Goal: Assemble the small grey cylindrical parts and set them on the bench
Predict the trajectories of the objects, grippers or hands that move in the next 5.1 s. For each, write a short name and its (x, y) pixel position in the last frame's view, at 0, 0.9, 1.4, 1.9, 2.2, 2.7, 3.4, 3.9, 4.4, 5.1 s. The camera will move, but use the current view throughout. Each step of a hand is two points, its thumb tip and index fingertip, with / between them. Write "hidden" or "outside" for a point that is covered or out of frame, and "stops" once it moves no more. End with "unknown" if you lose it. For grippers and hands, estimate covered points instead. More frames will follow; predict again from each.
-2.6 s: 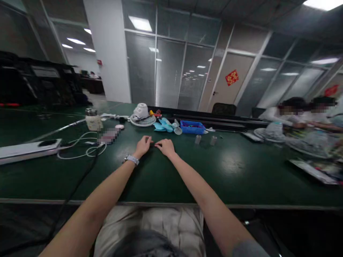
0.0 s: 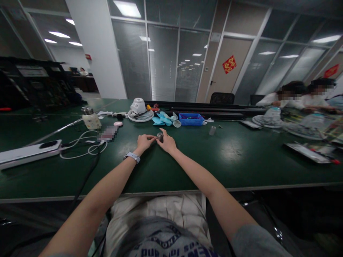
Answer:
small grey cylinder: (160, 136) (201, 132) (201, 134) (201, 134) (201, 134) (201, 134) (200, 132) (163, 137) (162, 137) (195, 133)
tiny dark screw: hidden (156, 140) (154, 141) (200, 126) hidden hidden hidden hidden hidden hidden
left hand: (156, 137)/(156, 137) (152, 135)/(151, 136) (148, 135)/(147, 135) (150, 136)/(149, 135) (150, 136)/(149, 135) (150, 136)/(149, 135) (151, 137)/(150, 135) (161, 134)/(161, 132) (158, 131)/(158, 131) (157, 140)/(155, 140)
right hand: (158, 139)/(161, 128) (200, 135)/(206, 129) (153, 143)/(151, 142) (202, 128)/(199, 124) (203, 128)/(200, 125) (203, 128)/(199, 125) (196, 133)/(200, 129) (159, 140)/(160, 134) (159, 139)/(161, 134) (192, 134)/(196, 131)

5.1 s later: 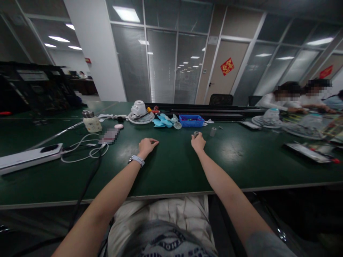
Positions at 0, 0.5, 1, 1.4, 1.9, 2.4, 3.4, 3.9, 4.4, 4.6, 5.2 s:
small grey cylinder: (196, 135) (198, 136) (198, 136) hidden hidden hidden (199, 132) (197, 133) (200, 133) (213, 134) (173, 136)
tiny dark screw: hidden (157, 142) (156, 143) (186, 128) hidden hidden hidden hidden hidden hidden hidden
left hand: (158, 142)/(156, 142) (150, 135)/(149, 136) (150, 137)/(149, 137) (150, 138)/(149, 137) (150, 138)/(150, 138) (150, 138)/(150, 137) (150, 139)/(150, 138) (151, 140)/(151, 138) (151, 141)/(151, 138) (151, 141)/(151, 138) (154, 137)/(153, 137)
right hand: (193, 135)/(197, 133) (172, 136)/(172, 129) (157, 144)/(156, 143) (188, 131)/(185, 128) (197, 131)/(195, 128) (200, 131)/(197, 127) (199, 132)/(199, 129) (195, 132)/(198, 132) (198, 136)/(202, 132) (211, 136)/(216, 133) (169, 138)/(171, 129)

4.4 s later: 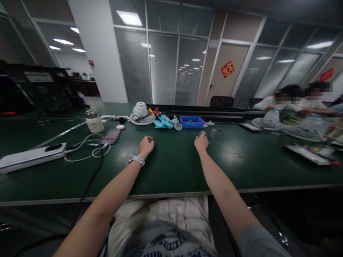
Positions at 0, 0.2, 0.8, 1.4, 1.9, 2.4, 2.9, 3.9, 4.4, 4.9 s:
small grey cylinder: (200, 134) (213, 135) (173, 137) (168, 141) (168, 141) (167, 139) (230, 142) (228, 144) stops
left hand: (152, 141)/(152, 139) (152, 141)/(152, 139) (155, 138)/(154, 137) (166, 137)/(166, 136) (167, 134)/(167, 135) (158, 143)/(157, 143) (159, 144)/(158, 143) (154, 137)/(152, 138) stops
right hand: (198, 137)/(202, 133) (211, 138)/(216, 134) (170, 139)/(171, 130) (164, 144)/(167, 137) (163, 144)/(166, 138) (164, 142)/(166, 136) (227, 141)/(233, 139) (162, 140)/(162, 140) (234, 138)/(235, 138) (232, 138)/(234, 139)

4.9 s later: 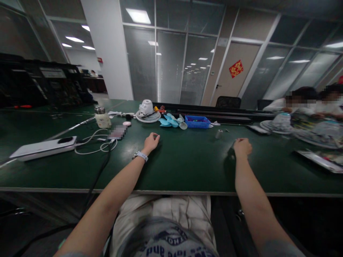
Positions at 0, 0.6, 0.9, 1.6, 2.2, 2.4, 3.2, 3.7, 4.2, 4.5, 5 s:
small grey cylinder: (233, 146) (236, 143) (236, 143) (200, 140) (168, 137) (170, 138) (168, 138) (221, 137) (224, 141) stops
left hand: (159, 136)/(157, 136) (159, 137)/(157, 135) (159, 137)/(156, 135) (159, 136)/(156, 135) (163, 133)/(163, 132) (167, 135)/(168, 134) (161, 138)/(159, 138) (161, 140)/(160, 140) (155, 133)/(155, 133) (151, 134)/(155, 135) (153, 135)/(156, 138)
right hand: (238, 140)/(239, 141) (231, 144)/(239, 141) (231, 143)/(239, 141) unknown

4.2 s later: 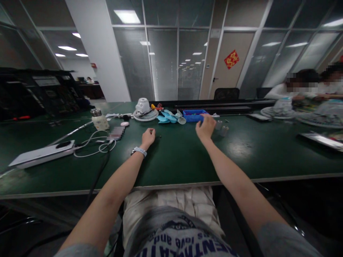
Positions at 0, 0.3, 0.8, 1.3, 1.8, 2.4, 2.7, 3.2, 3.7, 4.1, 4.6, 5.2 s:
small grey cylinder: (225, 131) (225, 131) (225, 131) hidden hidden hidden hidden (222, 128) (223, 129) (172, 132) (170, 134) (179, 129)
left hand: (154, 130)/(154, 130) (150, 131)/(154, 132) (152, 132)/(156, 135) (153, 133)/(156, 135) (154, 133)/(157, 135) (154, 133)/(157, 135) (154, 134)/(157, 135) (155, 134)/(157, 136) (155, 134)/(158, 135) (164, 128)/(164, 127) (169, 129)/(168, 130) (162, 136)/(161, 136)
right hand: (199, 123)/(202, 116) (160, 141)/(155, 137) (165, 138)/(160, 135) (224, 124)/(224, 118) (228, 125)/(226, 121) (227, 125)/(224, 120) (225, 124)/(222, 122) (219, 127)/(226, 122) (217, 129)/(223, 126) (168, 136)/(170, 130) (165, 138)/(166, 133) (174, 130)/(177, 126)

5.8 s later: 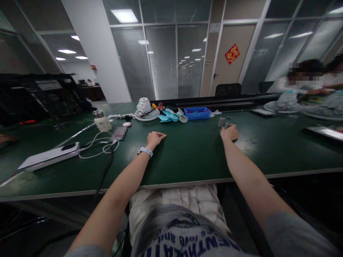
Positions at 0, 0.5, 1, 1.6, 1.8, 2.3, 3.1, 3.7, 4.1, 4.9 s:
small grey cylinder: (226, 126) (227, 127) (227, 127) (227, 127) (227, 127) (227, 127) (228, 126) (175, 133) (173, 134) (194, 123)
tiny dark screw: (166, 136) (163, 137) (182, 125) hidden hidden hidden hidden hidden hidden (163, 136)
left hand: (165, 135)/(164, 135) (155, 129)/(155, 129) (157, 130)/(157, 131) (158, 131)/(158, 131) (158, 131)/(158, 131) (159, 131)/(159, 132) (159, 134)/(159, 132) (170, 128)/(169, 129) (172, 127)/(171, 128) (161, 130)/(160, 130)
right hand: (223, 128)/(232, 125) (169, 135)/(165, 130) (186, 127)/(183, 125) (230, 122)/(229, 119) (231, 122)/(230, 118) (230, 122)/(229, 119) (223, 128)/(227, 125) (169, 137)/(170, 131) (169, 138)/(170, 131) (190, 125)/(193, 121)

